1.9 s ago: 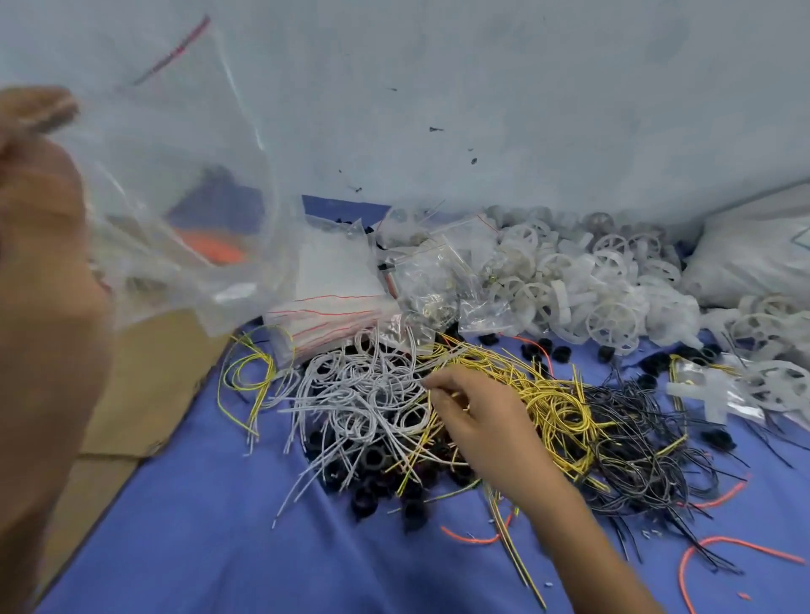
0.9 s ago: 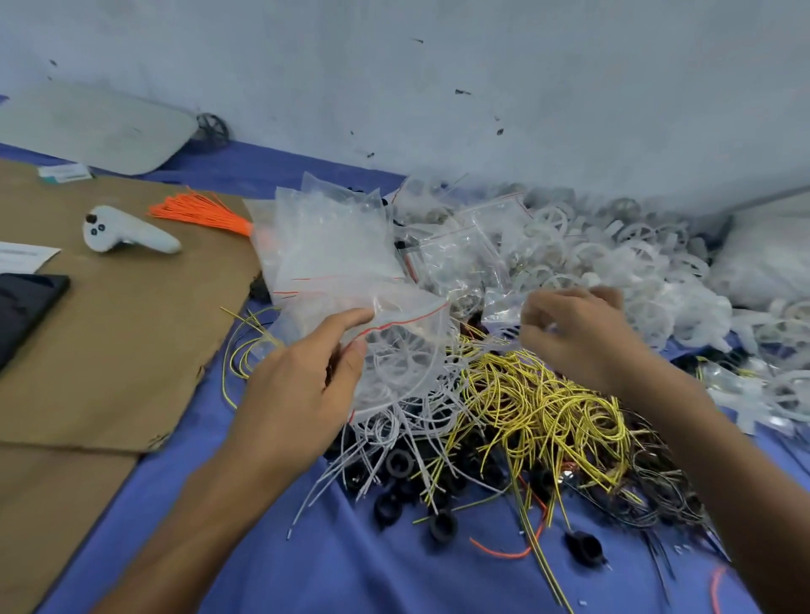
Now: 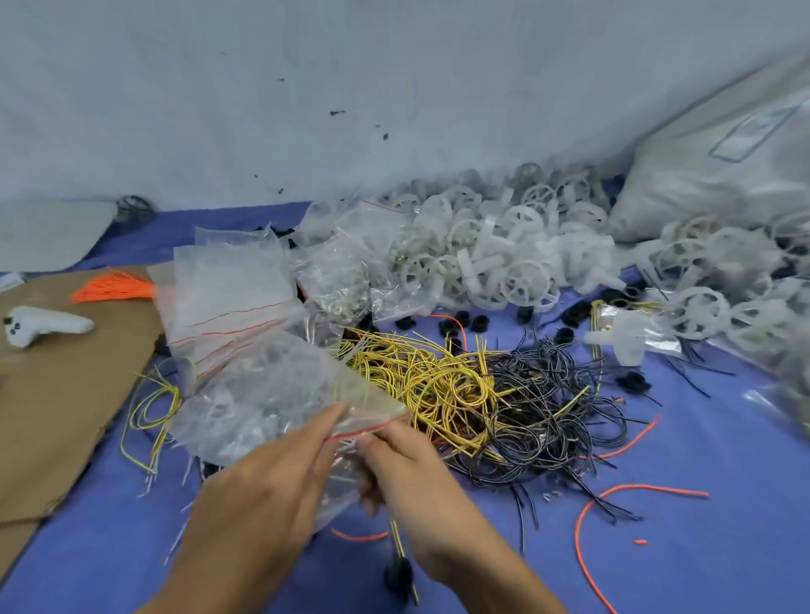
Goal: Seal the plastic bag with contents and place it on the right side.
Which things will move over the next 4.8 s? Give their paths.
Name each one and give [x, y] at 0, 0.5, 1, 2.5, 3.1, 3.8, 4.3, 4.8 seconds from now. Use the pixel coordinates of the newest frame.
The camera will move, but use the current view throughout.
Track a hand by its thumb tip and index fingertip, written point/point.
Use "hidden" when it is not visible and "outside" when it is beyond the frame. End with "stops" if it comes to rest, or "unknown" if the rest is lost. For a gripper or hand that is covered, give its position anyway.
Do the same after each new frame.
clear zip bag with red seal: [281, 405] [302, 401] [288, 413] [287, 417] [299, 412] [308, 414] [300, 405] [294, 404]
coiled white cable: [348, 471] [297, 409] [270, 418] hidden [280, 405] [283, 404] hidden hidden
coiled black cable: hidden hidden hidden hidden [476, 417] [438, 410] [343, 409] [263, 409]
left hand: [336, 437]/[343, 416] [277, 446]/[303, 389] [270, 404]/[289, 361] [327, 459]/[356, 405] [288, 405]/[309, 365] [308, 401]/[334, 367] [325, 435]/[348, 392] [312, 438]/[331, 397]
right hand: [363, 437]/[340, 447] [301, 394]/[314, 378] [360, 393]/[343, 385] unknown

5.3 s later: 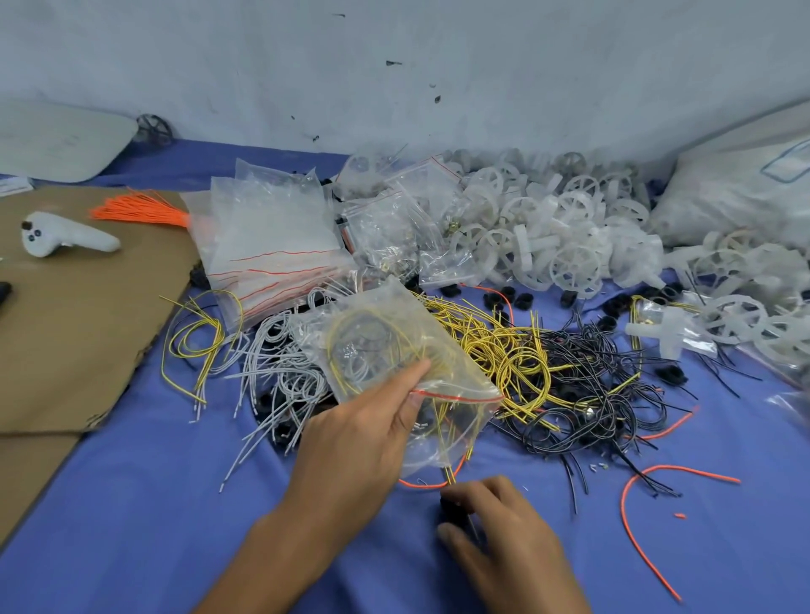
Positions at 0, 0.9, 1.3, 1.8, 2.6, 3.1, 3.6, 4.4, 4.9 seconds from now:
clear zip bag with red seal: [399, 365] [378, 349] [381, 338] [395, 351] [390, 340] [394, 350] [384, 342] [390, 357] [379, 346]
coiled yellow cable: [367, 348] [359, 345] [354, 341] [369, 327] [368, 320] [367, 335] [361, 342] [366, 348] [347, 339]
coiled black cable: [367, 352] [361, 347] [354, 343] [369, 335] [370, 325] [369, 343] [362, 346] [368, 356] [352, 340]
black plastic cap: [454, 513] [407, 430] hidden hidden hidden hidden hidden hidden hidden
white plastic spoked wheels: hidden hidden hidden hidden [554, 240] [540, 298] [506, 432] [463, 440] [405, 357]
left hand: [417, 393]/[429, 357] [400, 387]/[414, 351] [389, 367]/[404, 328] [398, 369]/[414, 324] [407, 371]/[424, 342] [416, 372]/[422, 331] [419, 376]/[424, 339] [449, 399]/[446, 375] [461, 404]/[466, 375]
right hand: [432, 521]/[425, 492] [387, 396]/[366, 392] [370, 351]/[356, 328] [533, 275]/[527, 263] [526, 237]/[521, 224] unknown

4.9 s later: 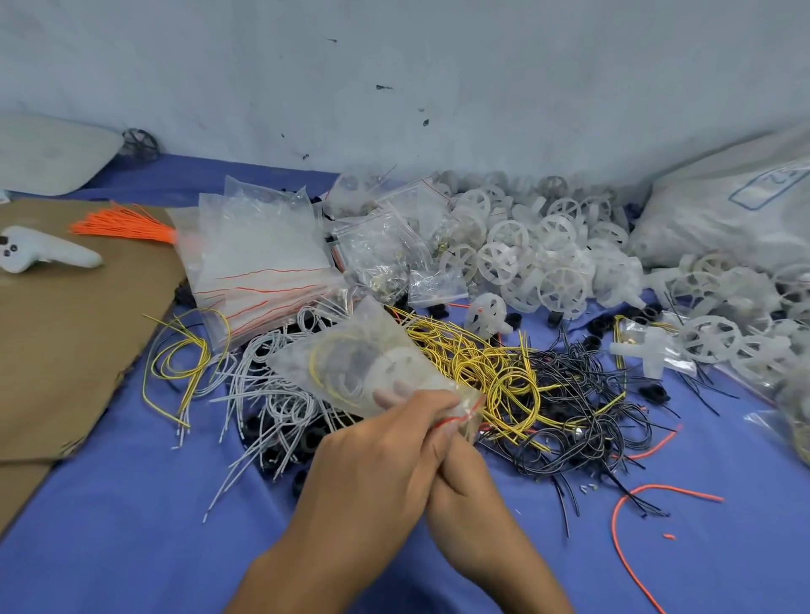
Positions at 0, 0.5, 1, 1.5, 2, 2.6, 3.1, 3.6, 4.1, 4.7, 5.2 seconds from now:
clear zip bag with red seal: [373, 370] [342, 360] [339, 361] [352, 349] [349, 351] [343, 343] [344, 347] [355, 361] [352, 379] [372, 316] [437, 447]
coiled yellow cable: [342, 363] [307, 349] [302, 358] [315, 339] [315, 321] [308, 316] [320, 333] [315, 343] [316, 346] [352, 413] [397, 496]
coiled black cable: [347, 365] hidden hidden hidden hidden hidden hidden hidden hidden hidden [445, 553]
white plastic spoked wheels: [399, 380] [348, 367] [342, 353] [339, 343] [335, 329] [330, 322] [341, 332] [344, 348] [342, 349] [365, 341] [427, 495]
small clear packet of hardware: [376, 253] [376, 253] [376, 253] [376, 253] [376, 253] [381, 240] [474, 454] [395, 400] [382, 386] hidden hidden
left hand: [457, 430]/[461, 400] [413, 394]/[419, 372] [413, 395]/[430, 375] [386, 384]/[397, 343] [378, 376]/[389, 344] [387, 368]/[398, 349] [403, 379]/[411, 342] [407, 411]/[419, 387] [362, 503]/[361, 430] [307, 294]/[303, 290] [354, 369]/[352, 346]

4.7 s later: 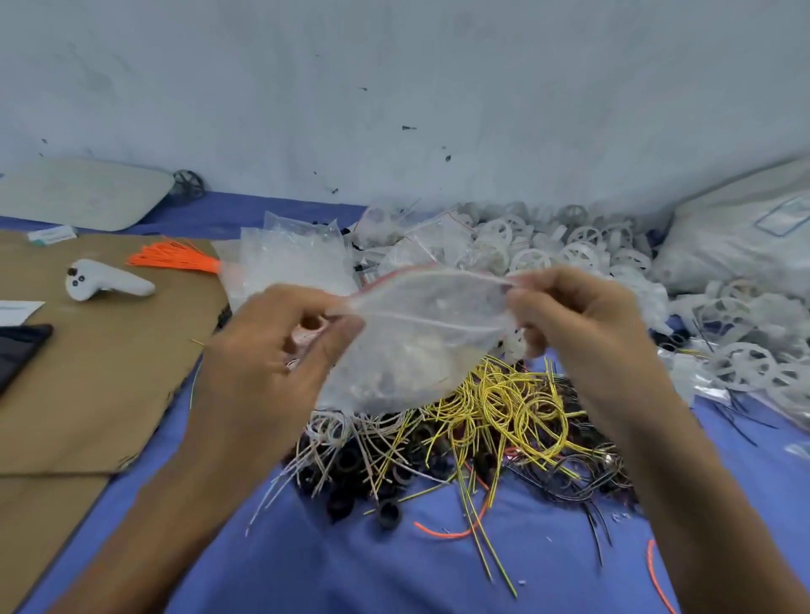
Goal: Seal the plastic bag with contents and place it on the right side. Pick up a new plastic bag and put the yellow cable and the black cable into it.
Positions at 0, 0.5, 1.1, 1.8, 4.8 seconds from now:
clear zip bag with red seal: [411, 342] [469, 462] [462, 485] [446, 495] hidden
coiled yellow cable: [390, 432] [436, 510] [438, 514] [426, 515] hidden
coiled black cable: hidden [483, 567] [485, 575] [467, 574] hidden
white plastic spoked wheels: [405, 365] [465, 511] [468, 525] [456, 528] hidden
left hand: [357, 322]/[352, 319] [395, 389]/[393, 369] [389, 394]/[393, 379] [365, 412]/[365, 395] [301, 323]/[312, 319]
right hand: [510, 295]/[502, 295] [566, 381]/[575, 401] [395, 393]/[401, 383] [400, 410]/[412, 404] unknown

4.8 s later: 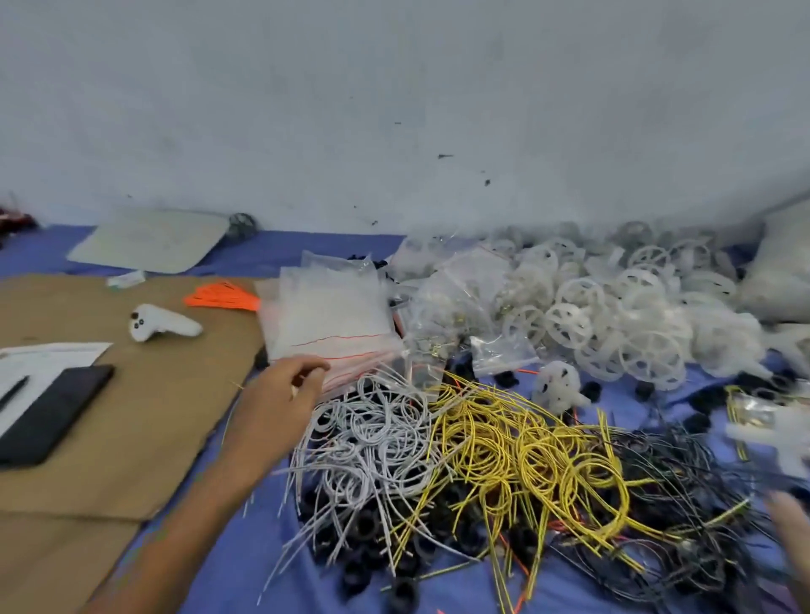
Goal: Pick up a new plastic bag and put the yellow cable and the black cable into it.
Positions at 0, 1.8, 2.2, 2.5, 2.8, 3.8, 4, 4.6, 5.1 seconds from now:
clear zip bag with red seal: [332, 317] [384, 419] [378, 430] [372, 440] [364, 454] [359, 447] [361, 444] [369, 431] [376, 437]
coiled yellow cable: hidden hidden hidden hidden hidden [526, 393] [567, 372] [453, 505] [392, 472]
left hand: [321, 371]/[332, 366] [396, 432]/[423, 407] unknown

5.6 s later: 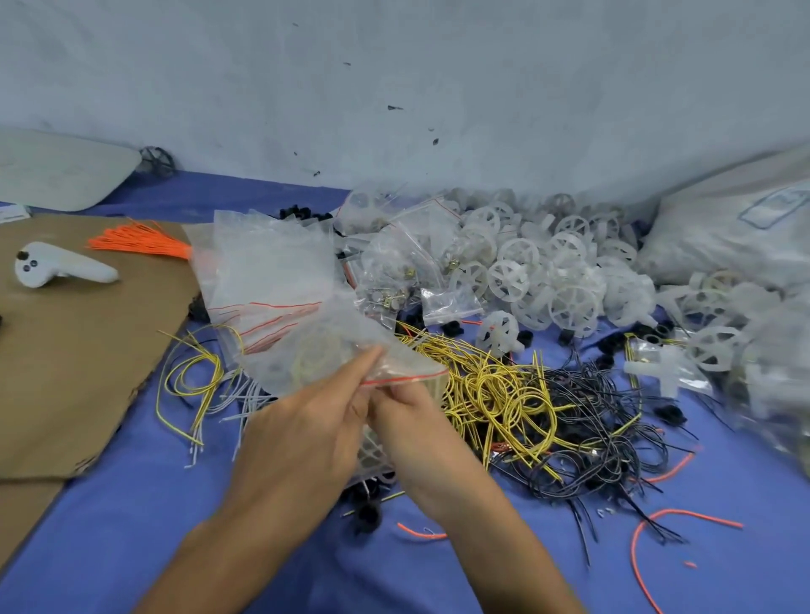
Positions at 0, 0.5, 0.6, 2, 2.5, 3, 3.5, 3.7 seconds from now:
clear zip bag with red seal: [342, 361] [354, 390] [354, 388] [329, 368] [267, 240] [288, 276] [290, 275] [286, 282]
coiled yellow cable: [323, 357] [326, 358] [329, 354] [304, 363] [259, 282] [287, 315] [288, 326] [283, 336]
coiled black cable: [538, 471] [550, 470] [548, 473] [339, 380] hidden hidden hidden hidden
coiled white cable: hidden hidden hidden hidden [339, 366] [339, 366] [338, 366] [365, 326]
left hand: [368, 390]/[385, 345] [368, 392]/[379, 355] [369, 395]/[381, 354] [369, 402]/[388, 358] [199, 109]/[236, 109] [240, 187]/[262, 179] [234, 184]/[258, 175] [230, 188]/[254, 177]
right hand: [357, 393]/[330, 386] [555, 455]/[556, 452] [556, 459]/[558, 462] [405, 371]/[360, 358] [362, 363]/[349, 357] [396, 322]/[389, 320] [342, 373]/[340, 364] [381, 325]/[384, 326]

